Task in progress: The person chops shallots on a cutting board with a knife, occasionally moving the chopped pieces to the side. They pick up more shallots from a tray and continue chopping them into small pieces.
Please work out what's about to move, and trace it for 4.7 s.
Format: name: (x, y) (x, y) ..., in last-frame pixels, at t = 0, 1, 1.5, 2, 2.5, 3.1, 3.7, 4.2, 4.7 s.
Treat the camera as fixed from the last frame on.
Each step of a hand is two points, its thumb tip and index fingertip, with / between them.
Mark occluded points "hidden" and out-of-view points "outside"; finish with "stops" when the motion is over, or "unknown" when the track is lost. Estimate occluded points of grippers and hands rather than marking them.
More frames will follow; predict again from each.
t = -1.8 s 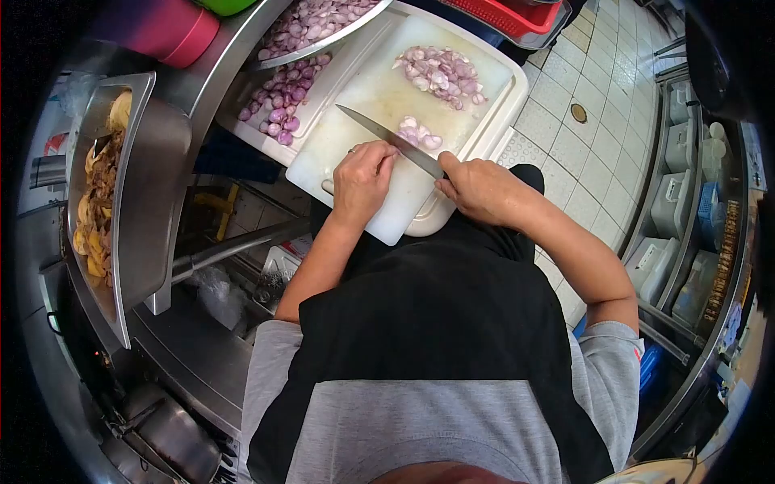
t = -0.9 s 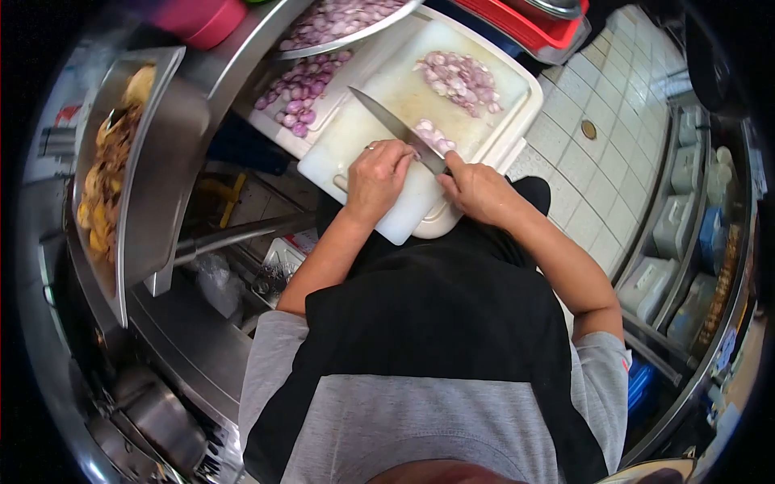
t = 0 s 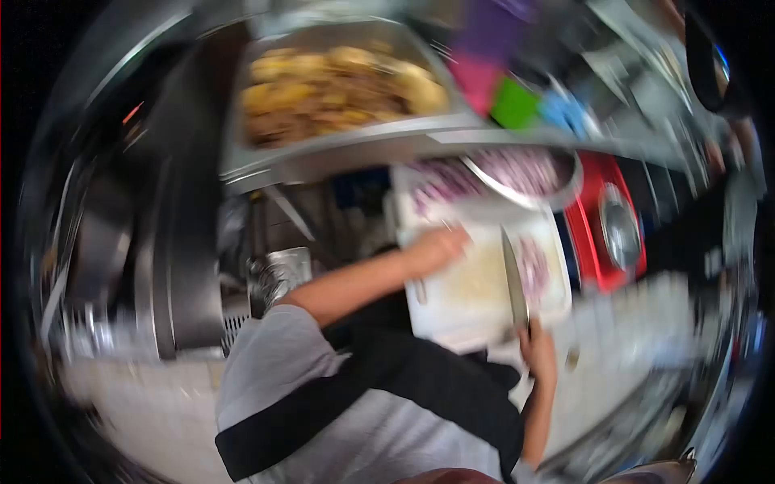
chef's knife with black handle: (517, 296) (497, 255) (494, 264) (489, 293) (475, 303) (476, 282) (471, 277) (473, 278) (475, 287)
left hand: (461, 252)/(462, 244) (461, 286)/(461, 278) (459, 285)/(459, 282) (459, 280)/(460, 272) (458, 279)/(462, 272) (466, 285)/(472, 280) (458, 282)/(467, 278) stops
right hand: (519, 329)/(527, 325) (502, 292)/(510, 282) (505, 289)/(515, 266) (490, 333)/(502, 332) (477, 347)/(491, 346) (478, 319)/(490, 315) (475, 322)/(483, 318) (474, 316)/(486, 313) (474, 326)/(487, 323)

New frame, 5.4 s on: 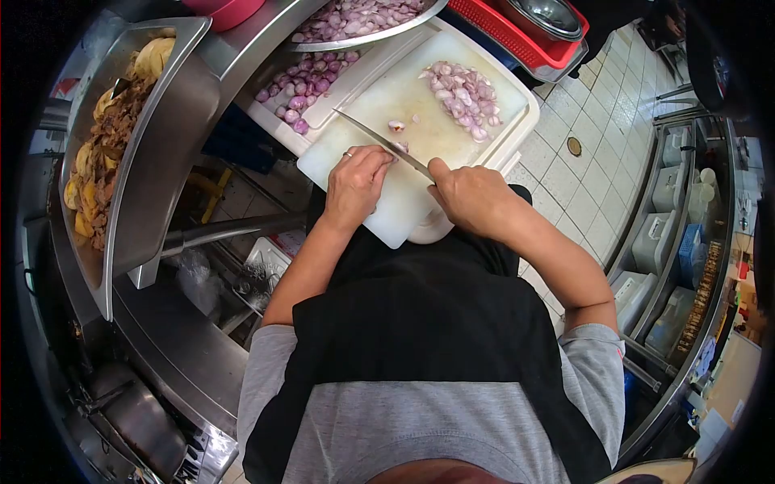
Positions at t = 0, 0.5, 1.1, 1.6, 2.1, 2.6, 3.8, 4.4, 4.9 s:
chef's knife with black handle: (401, 154) (393, 151) (406, 152) (402, 152) (400, 151) (406, 158) (449, 120) (428, 119) (438, 113)
left hand: (386, 165)/(389, 160) (385, 164)/(386, 159) (400, 162)/(396, 157) (393, 167)/(397, 161) (392, 167)/(393, 163) (392, 169)/(394, 166) (404, 153)/(402, 141) (394, 146)/(391, 124) (458, 137)/(482, 126)
right hand: (433, 190)/(444, 178) (425, 195)/(438, 184) (435, 193)/(449, 182) (432, 192)/(442, 181) (429, 192)/(442, 181) (431, 195)/(444, 183) (473, 155)/(478, 146) (458, 170)/(469, 153) (478, 169)/(494, 140)

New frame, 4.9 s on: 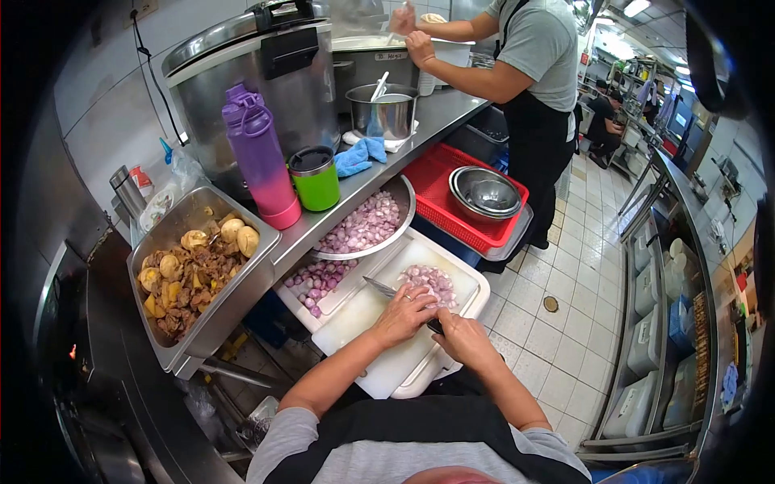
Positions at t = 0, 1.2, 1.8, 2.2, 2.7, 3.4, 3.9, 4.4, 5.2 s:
chef's knife with black handle: (406, 304) (462, 181) (458, 142) (417, 312) (412, 320) stops
left hand: (423, 319)/(438, 308) (369, 305)/(372, 296) stops
right hand: (436, 338)/(444, 317) (482, 207)/(468, 191) (476, 151)/(461, 151) (434, 334)/(427, 323) (430, 347)/(424, 333) stops

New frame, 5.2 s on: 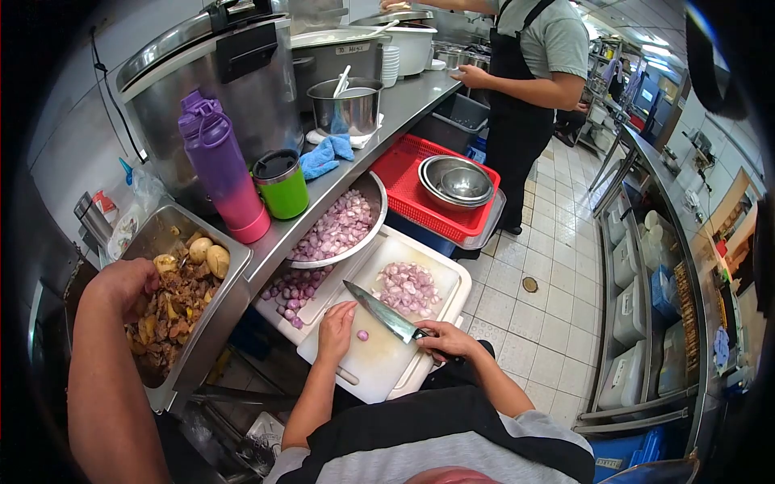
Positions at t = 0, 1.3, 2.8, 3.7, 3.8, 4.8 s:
chef's knife with black handle: (397, 324) (394, 320) (373, 332) (369, 331) (370, 329) (385, 320)
left hand: (351, 311)/(354, 303) (344, 309)/(344, 306) (362, 339)/(364, 334) stops
right hand: (417, 345)/(409, 331) (419, 345)/(413, 331) (397, 353)/(405, 343) (394, 351)/(401, 342) (395, 350)/(403, 340) (409, 341)/(416, 332)

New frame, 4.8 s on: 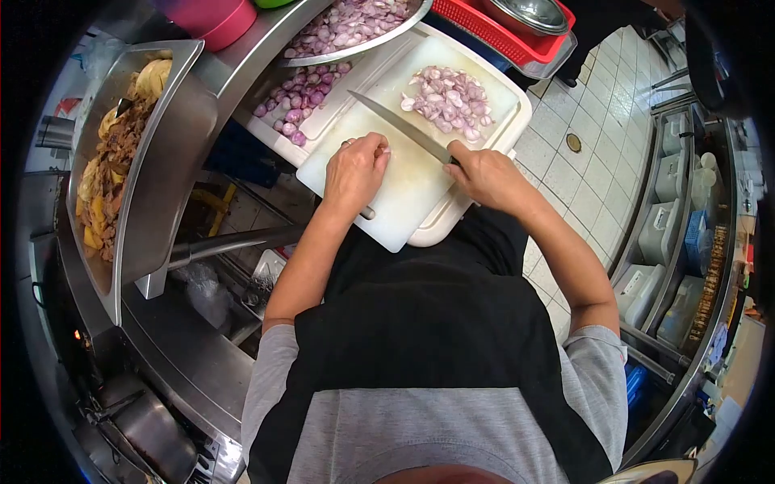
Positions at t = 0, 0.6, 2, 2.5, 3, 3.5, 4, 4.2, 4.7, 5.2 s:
chef's knife with black handle: (418, 137) (409, 150) (395, 129) (423, 153) (430, 162) (428, 160) (427, 158) (401, 141) stops
peeled purple shallot: hidden hidden (294, 139) (345, 142) (399, 149) (399, 149) (401, 146) (400, 148) (400, 147) hidden
left hand: (387, 156)/(385, 148) (385, 156)/(386, 151) (376, 159)/(380, 151) (304, 140)/(301, 127) (400, 157)/(398, 148) stops
right hand: (448, 169)/(459, 159) (436, 182)/(451, 171) (427, 160)/(437, 149) (454, 181)/(460, 170) (461, 198)/(473, 186) (461, 200)/(474, 191) (463, 200)/(476, 190) (434, 179)/(446, 169) (436, 181)/(448, 173) (434, 186)/(447, 176)

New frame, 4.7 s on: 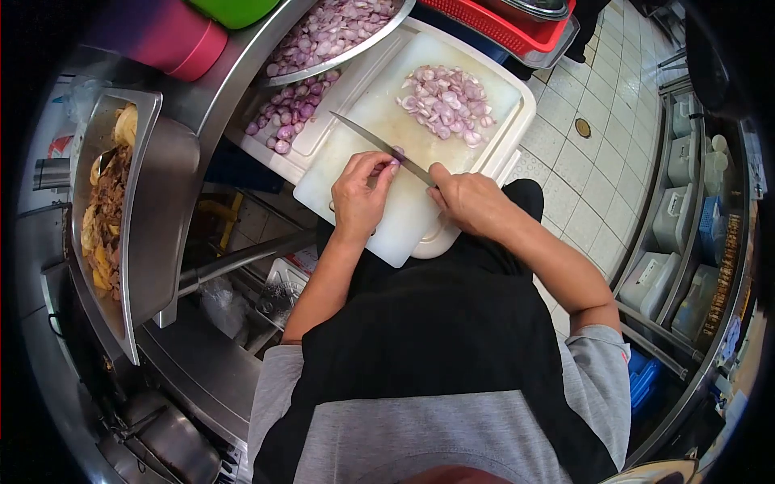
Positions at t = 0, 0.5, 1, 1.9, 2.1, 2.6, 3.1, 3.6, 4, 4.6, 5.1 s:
chef's knife with black handle: (400, 157) (399, 159) (398, 159) (423, 179) (443, 174) (420, 170) (406, 165) (407, 166) (416, 159) (428, 177) (425, 176)
peeled purple shallot: (395, 161) hidden hidden (396, 164) (402, 169) (409, 174) (406, 174) (401, 177) (403, 170) stops
right hand: (435, 194)/(447, 184) (434, 198)/(447, 187) (432, 200)/(445, 186) (454, 220)/(464, 207) (471, 209)/(477, 196) (446, 203)/(459, 190) (437, 203)/(446, 188) (438, 203)/(452, 190) (442, 190)/(452, 179) (460, 216)/(474, 203) (454, 215)/(468, 203)

